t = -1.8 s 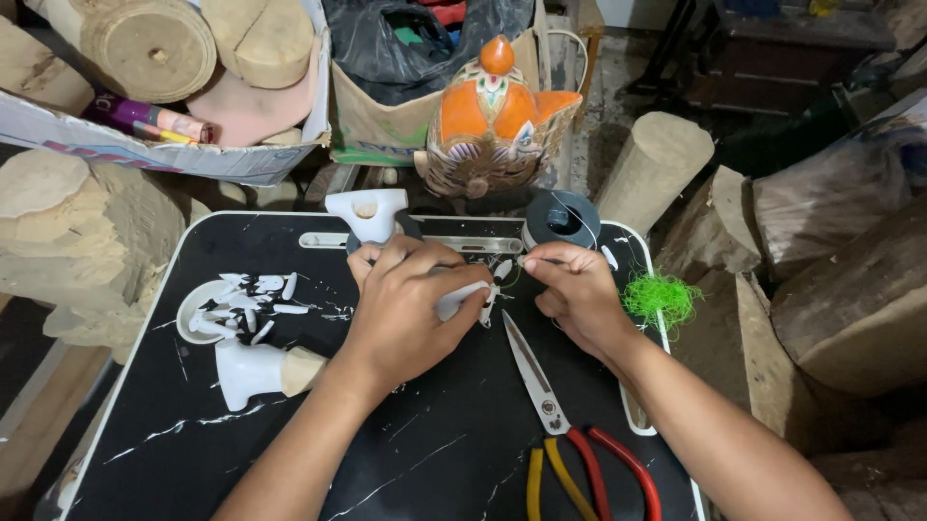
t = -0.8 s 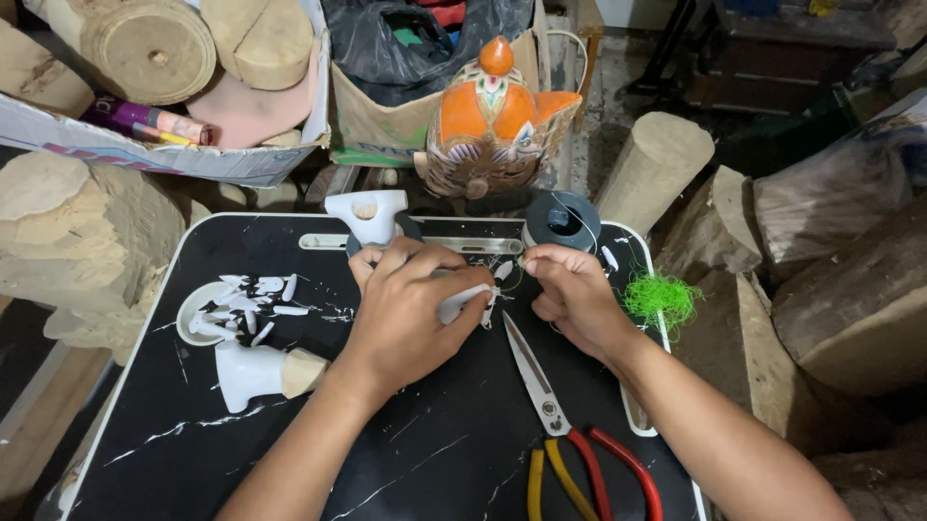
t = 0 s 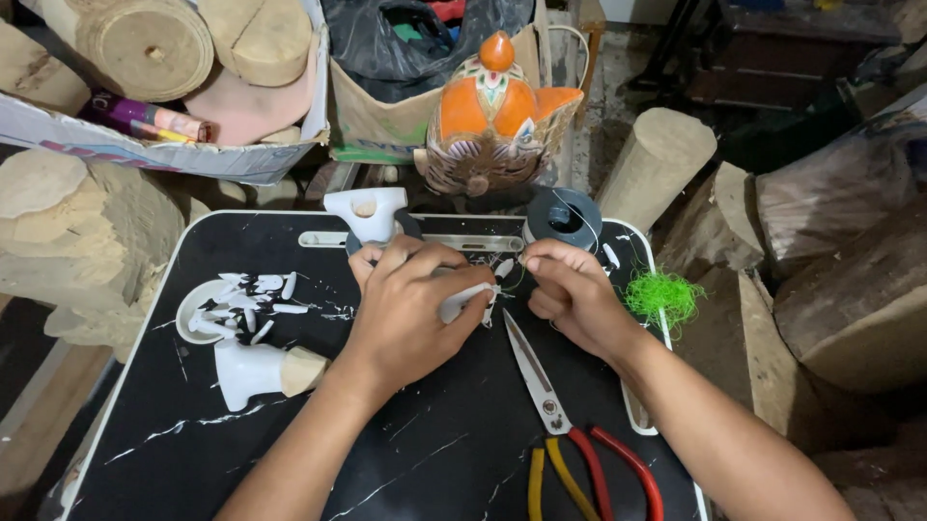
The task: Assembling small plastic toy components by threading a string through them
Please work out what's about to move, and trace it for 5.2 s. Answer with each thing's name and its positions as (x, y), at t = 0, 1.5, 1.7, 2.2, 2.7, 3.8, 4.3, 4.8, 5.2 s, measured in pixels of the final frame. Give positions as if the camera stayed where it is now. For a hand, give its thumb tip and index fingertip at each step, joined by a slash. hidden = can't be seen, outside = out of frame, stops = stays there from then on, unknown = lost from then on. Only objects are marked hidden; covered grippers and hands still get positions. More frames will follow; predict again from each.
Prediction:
right hand: (528, 267)/(519, 260) (528, 267)/(515, 259) (528, 267)/(516, 260) (529, 266)/(516, 257) (529, 267)/(518, 260) (537, 267)/(520, 264) (518, 281)/(520, 264) (519, 278)/(514, 262) (545, 253)/(534, 245)

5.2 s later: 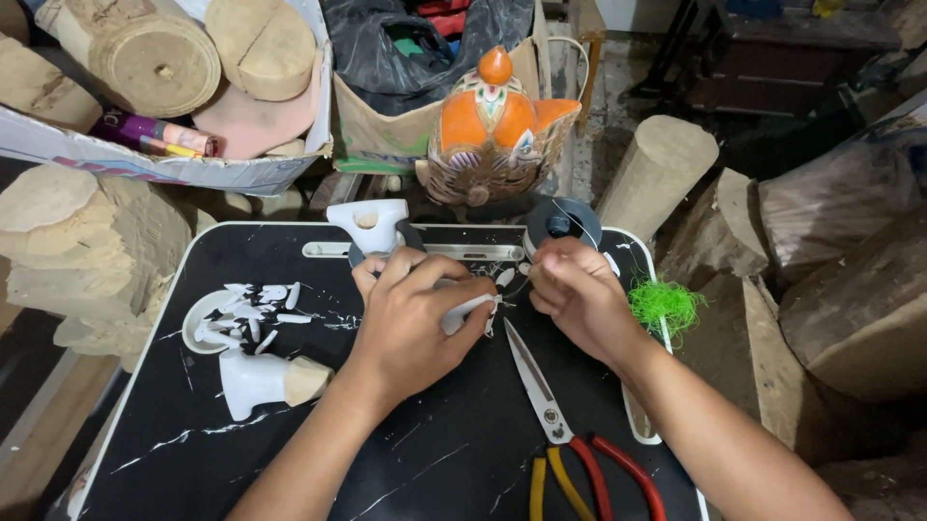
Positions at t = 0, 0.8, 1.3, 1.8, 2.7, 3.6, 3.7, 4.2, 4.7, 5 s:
length of thin white string: (521, 287) (517, 318) (516, 320) (528, 309) (527, 299) (510, 299) (507, 297) (510, 296) (499, 281) (499, 277)
tangle of green string: (665, 307) (665, 307) (665, 307) (690, 311) hidden hidden hidden hidden hidden hidden
right hand: (545, 262)/(535, 254) (538, 262)/(529, 257) (556, 324)/(528, 313) (574, 326)/(558, 334) (546, 337)/(553, 341) (540, 308)/(523, 309) (540, 314)/(522, 315) (522, 312)/(517, 298) (506, 303)/(505, 293) (503, 302)/(500, 282)

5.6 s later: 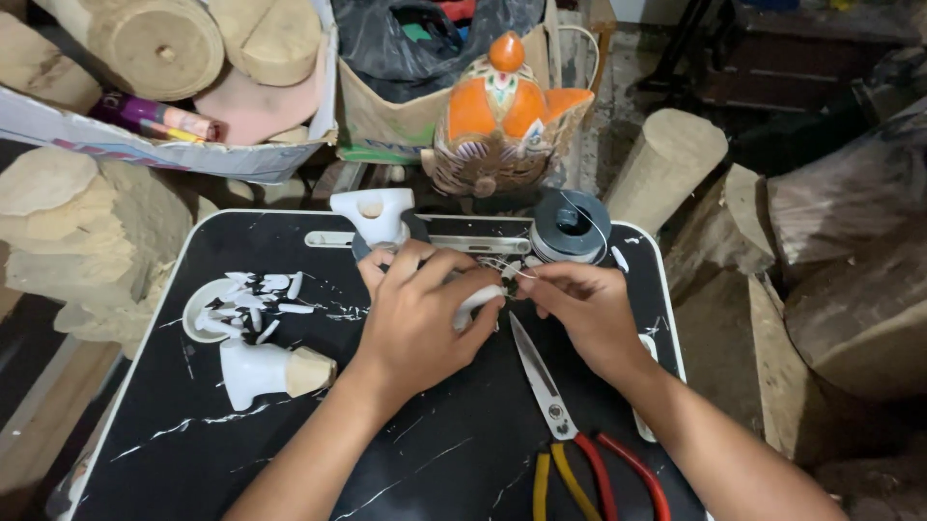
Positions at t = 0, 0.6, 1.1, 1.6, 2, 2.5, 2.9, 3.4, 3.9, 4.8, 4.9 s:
length of thin white string: (510, 268) (518, 267) (515, 276) (521, 272) (556, 269) (548, 256) (542, 258) (551, 266) (547, 275) (533, 289) (535, 289)
right hand: (519, 284)/(519, 270) (518, 285)/(517, 274) (516, 294)/(518, 277) (555, 269)/(520, 278) (625, 247)/(600, 273) (587, 276)/(577, 245) (567, 273)/(564, 257) (594, 264)/(592, 264) (593, 257)/(597, 217) (561, 275)/(566, 265) (554, 281)/(562, 261)

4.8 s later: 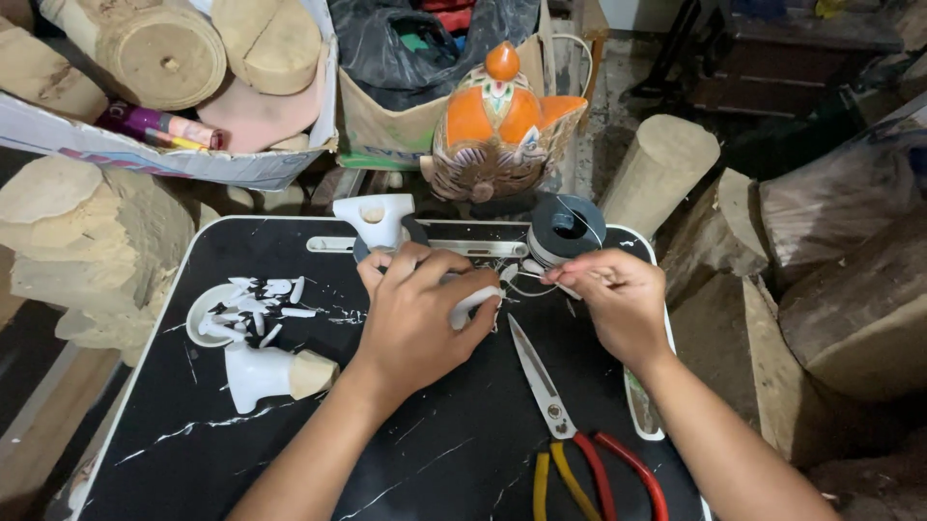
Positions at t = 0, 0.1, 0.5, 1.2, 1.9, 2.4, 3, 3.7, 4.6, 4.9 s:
length of thin white string: (530, 291) (532, 291) (522, 274) (522, 278) (510, 297) (511, 300) stops
right hand: (557, 277)/(562, 267) (550, 283)/(558, 263) (534, 299)/(508, 298) (525, 300)/(504, 296) (524, 300)/(504, 293) (522, 301)/(507, 289) (522, 304)/(506, 293) (519, 304)/(505, 294) (524, 301)/(513, 294) (519, 306)/(505, 297)

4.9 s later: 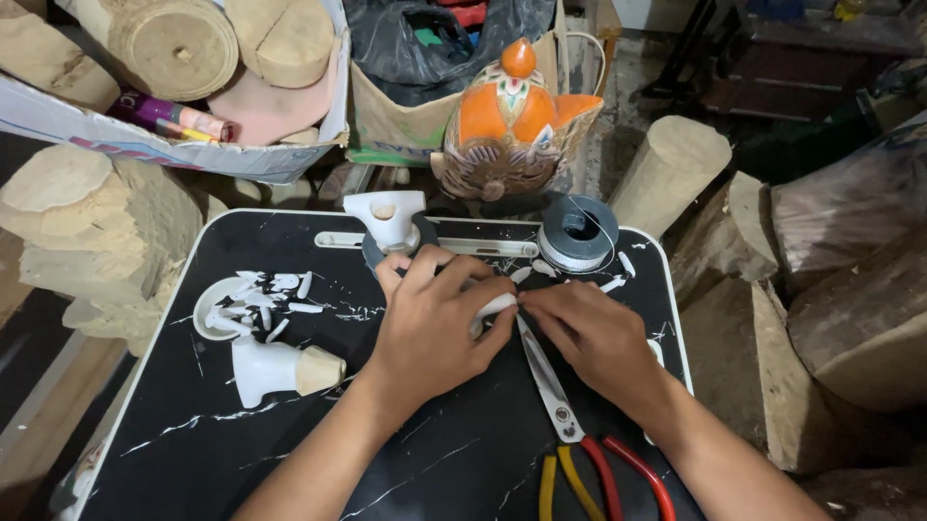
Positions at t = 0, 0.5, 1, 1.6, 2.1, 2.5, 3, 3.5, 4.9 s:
length of thin white string: (523, 308) (526, 313) (529, 320) (528, 317) (532, 316) (542, 325) (540, 329) (552, 359) (526, 304)
right hand: (530, 307)/(516, 298) (530, 303)/(520, 290) (528, 304)/(516, 293) (530, 304)/(520, 296) (539, 299)/(527, 287) (565, 270)/(560, 256) (588, 286)/(574, 282) (541, 339)/(539, 335) (541, 320)/(541, 308)

